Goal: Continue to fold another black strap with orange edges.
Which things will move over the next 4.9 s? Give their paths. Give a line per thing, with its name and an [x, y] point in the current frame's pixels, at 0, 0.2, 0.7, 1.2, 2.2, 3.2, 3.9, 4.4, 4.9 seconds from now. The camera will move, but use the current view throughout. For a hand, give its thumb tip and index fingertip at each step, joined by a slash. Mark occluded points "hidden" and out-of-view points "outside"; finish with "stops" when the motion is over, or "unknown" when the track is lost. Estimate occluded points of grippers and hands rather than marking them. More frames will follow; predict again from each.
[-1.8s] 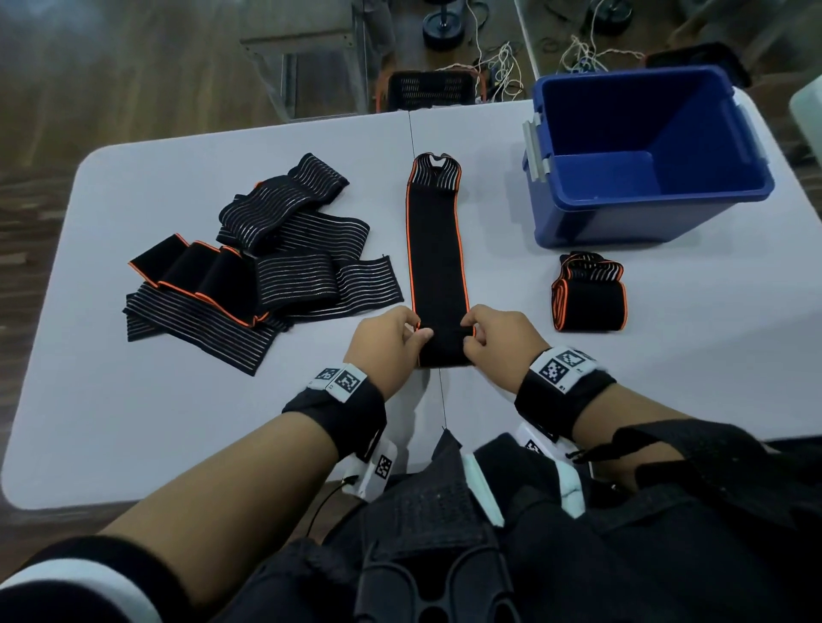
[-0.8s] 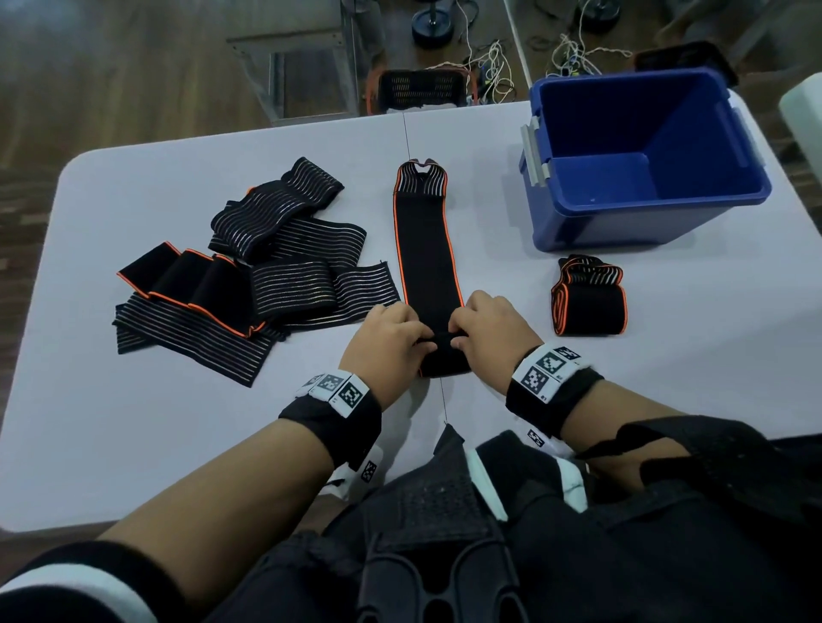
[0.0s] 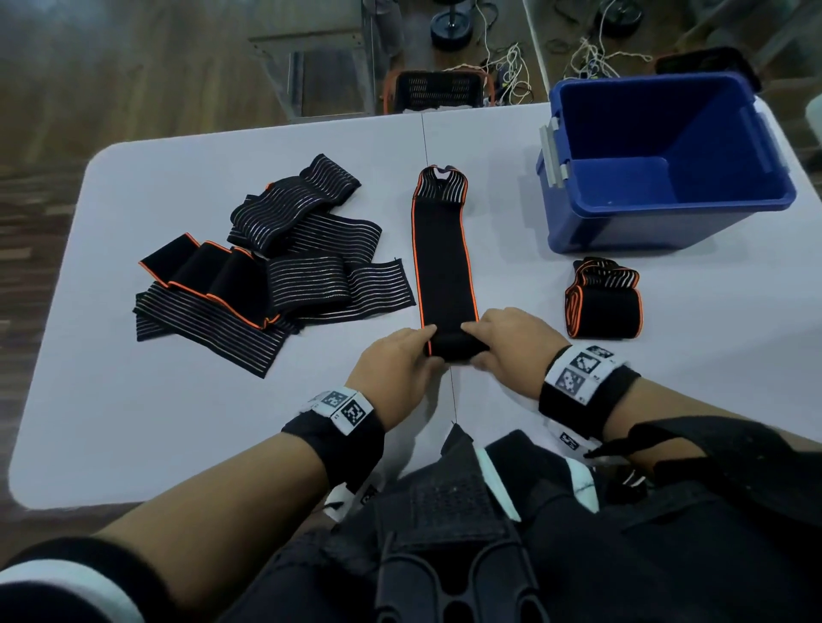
black strap with orange edges: [446, 276] [445, 280] [446, 281] [446, 278] [461, 299] [462, 300] [472, 310] [514, 305] [513, 293]
left hand: [439, 357]/[433, 323] [429, 332]/[416, 313] [432, 334]/[430, 336] [437, 349]/[426, 309] [430, 332]/[430, 320] [435, 331]/[432, 315] [450, 317]/[442, 326] [491, 320]/[481, 303] [366, 369]/[349, 354]
right hand: [471, 357]/[465, 338] [469, 333]/[474, 314] [467, 334]/[473, 324] [467, 342]/[467, 311] [460, 355]/[473, 324] [483, 326]/[482, 314] [496, 314]/[508, 332] [549, 323]/[560, 305] [425, 336]/[426, 327]

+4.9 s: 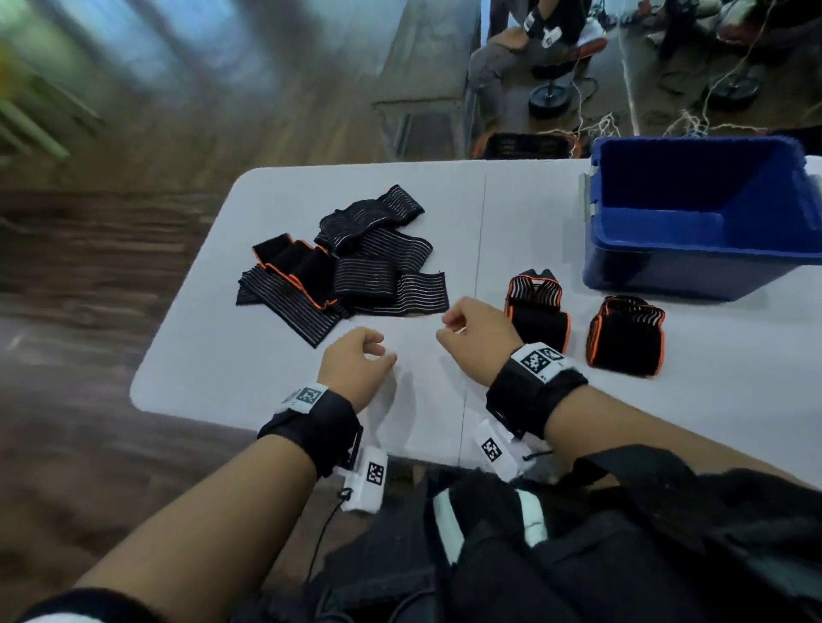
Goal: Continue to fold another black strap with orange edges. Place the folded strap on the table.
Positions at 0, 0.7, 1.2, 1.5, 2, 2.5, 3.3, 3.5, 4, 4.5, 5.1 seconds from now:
black strap with orange edges: [295, 266] [295, 266] [294, 270] [281, 265] [280, 252] [311, 255] [327, 294] [316, 285] [306, 262] [320, 266] [275, 328]
black strap with grey stripes: [367, 217] [367, 217] [367, 217] [367, 217] [367, 217] [349, 215] [353, 215] [321, 192] [205, 145] [188, 228] [188, 228]
left hand: [392, 351]/[381, 338] [273, 351]/[270, 346] [252, 322]/[252, 319] [264, 308]/[262, 304] [250, 245]/[245, 246] [305, 202]/[307, 205] [352, 205]/[352, 193] [330, 152]/[328, 150] [240, 107]/[249, 86] [236, 258]/[256, 234] [260, 365]/[266, 349]
right hand: [443, 329]/[446, 323] [381, 298]/[384, 288] [334, 312]/[329, 302] [298, 279]/[308, 282] [255, 237]/[259, 236] [346, 239]/[339, 237] [396, 298]/[389, 292] [386, 281]/[377, 274] [348, 227]/[343, 221] [372, 227]/[361, 225] [368, 311]/[362, 310]

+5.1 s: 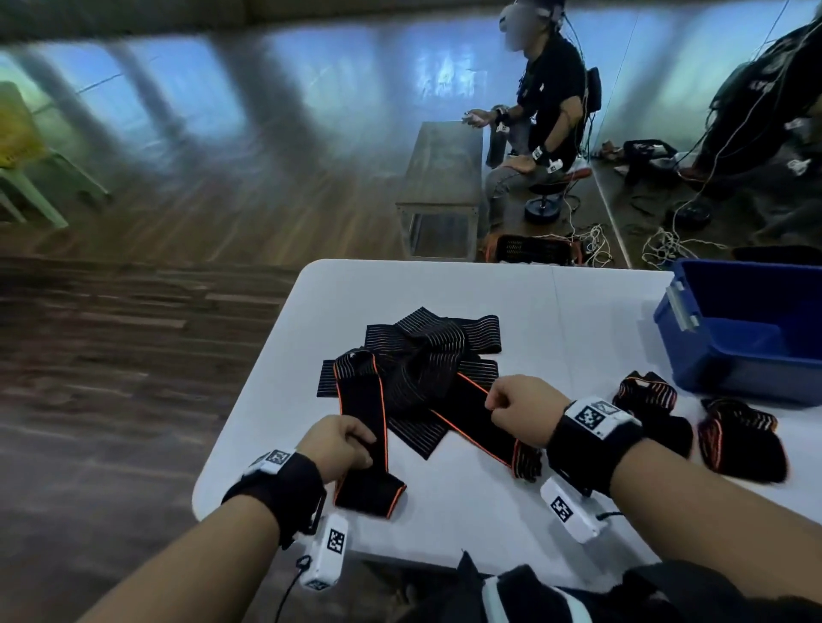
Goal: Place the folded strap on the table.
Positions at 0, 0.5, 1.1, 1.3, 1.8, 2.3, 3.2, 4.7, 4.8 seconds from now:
black strap with orange edges: [367, 424] [359, 432] [355, 433] [354, 436] [396, 390] [441, 306] [426, 349] [622, 287] [644, 289]
black strap with grey stripes: [430, 353] [421, 358] [402, 346] [408, 342] [406, 330] stops
left hand: [363, 468]/[370, 449] [347, 513]/[361, 488] [340, 505]/[357, 487] [338, 504]/[361, 489] [351, 393]/[363, 380] [378, 305]/[391, 298] [420, 304]/[414, 291] [626, 201]/[624, 150] [641, 203]/[637, 152]
right hand: [498, 412]/[490, 410] [435, 400]/[438, 368] [427, 394]/[433, 369] [438, 392]/[432, 369] [437, 333]/[420, 333] [484, 288]/[453, 256] [452, 354]/[457, 334] [660, 208]/[645, 184] [675, 213]/[662, 184]

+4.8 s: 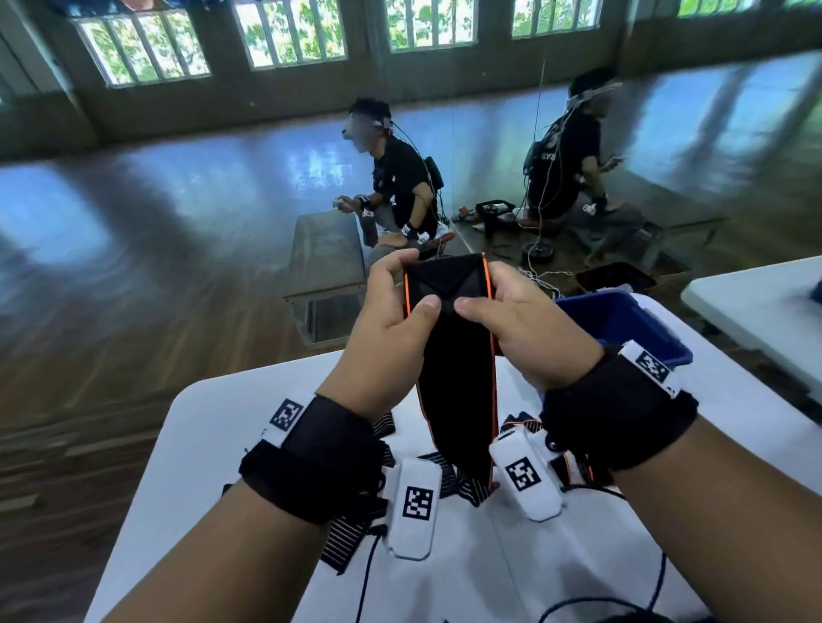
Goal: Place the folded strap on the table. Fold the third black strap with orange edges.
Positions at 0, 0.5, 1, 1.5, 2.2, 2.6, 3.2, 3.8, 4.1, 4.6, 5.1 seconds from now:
black strap with orange edges: [456, 366] [454, 300] [433, 415] [438, 455] [442, 467] [444, 462] [448, 465] stops
black strap with grey stripes: hidden hidden [395, 481] [348, 476] [341, 482] stops
left hand: [430, 299]/[418, 259] [444, 292]/[438, 256] [389, 480]/[376, 446] [335, 486]/[317, 457] [405, 390]/[390, 373] [413, 375]/[416, 379] [409, 392]/[403, 376] [460, 577]/[456, 544] [450, 534]/[431, 511] [451, 529]/[445, 518] [446, 540]/[429, 495]
right hand: [456, 302]/[444, 279] [462, 296]/[469, 260] [476, 482]/[471, 464] [488, 546]/[476, 529] [449, 560]/[457, 547] [451, 570]/[459, 549] [468, 586]/[472, 535] [505, 565]/[484, 546] [488, 530]/[485, 493] [486, 529]/[478, 511] [482, 531]/[473, 497]

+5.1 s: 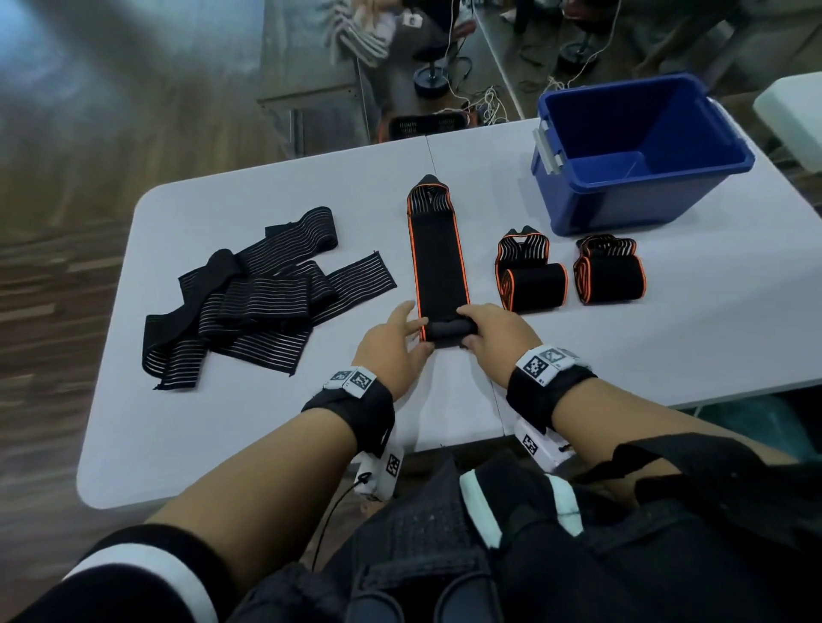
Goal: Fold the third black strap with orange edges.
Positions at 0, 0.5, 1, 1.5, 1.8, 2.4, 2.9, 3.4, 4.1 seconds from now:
black strap with orange edges: [439, 272] [443, 291] [439, 293] [438, 291] [437, 296] [437, 294] [437, 288] [434, 311] [418, 317]
left hand: [428, 344]/[414, 304] [424, 333]/[412, 323] [430, 341]/[420, 349] [425, 331]/[408, 322] [423, 328]/[413, 317] [416, 339]/[420, 317] [420, 322]/[419, 303] [415, 315]/[407, 342] [398, 319]/[404, 315]
right hand: [466, 337]/[460, 308] [465, 335]/[471, 317] [455, 363]/[463, 333] [465, 329]/[472, 301] [462, 326]/[466, 305] [455, 348]/[458, 306] [458, 322]/[463, 295] [455, 310]/[467, 305] [434, 322]/[443, 298]

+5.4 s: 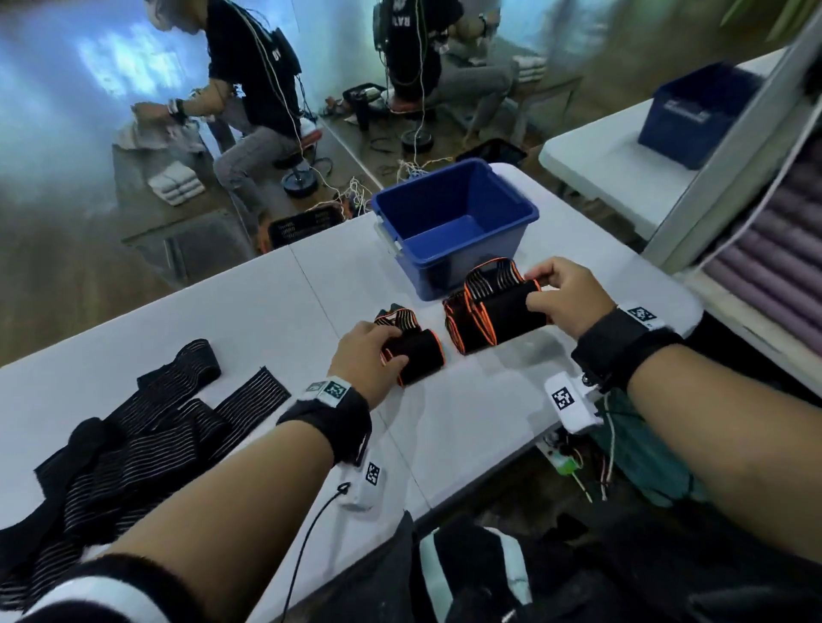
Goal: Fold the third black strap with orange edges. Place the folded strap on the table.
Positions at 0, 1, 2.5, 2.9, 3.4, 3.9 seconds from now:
black strap with orange edges: [411, 347] [427, 343] hidden hidden hidden hidden
black strap with grey stripes: [212, 430] [212, 430] [216, 428] [223, 424] [217, 434] [145, 387]
black strap with grey stripes: [156, 515] [156, 515] [159, 514] [134, 519] [94, 540] outside
left hand: [403, 359]/[398, 334] [422, 359]/[406, 335] [196, 522]/[180, 514] [130, 542]/[131, 515] [89, 558]/[98, 535] outside
right hand: [529, 301]/[524, 282] [538, 286]/[540, 269] [267, 406]/[274, 401] [269, 403]/[255, 394] [266, 399]/[247, 407] [94, 303]/[51, 315]

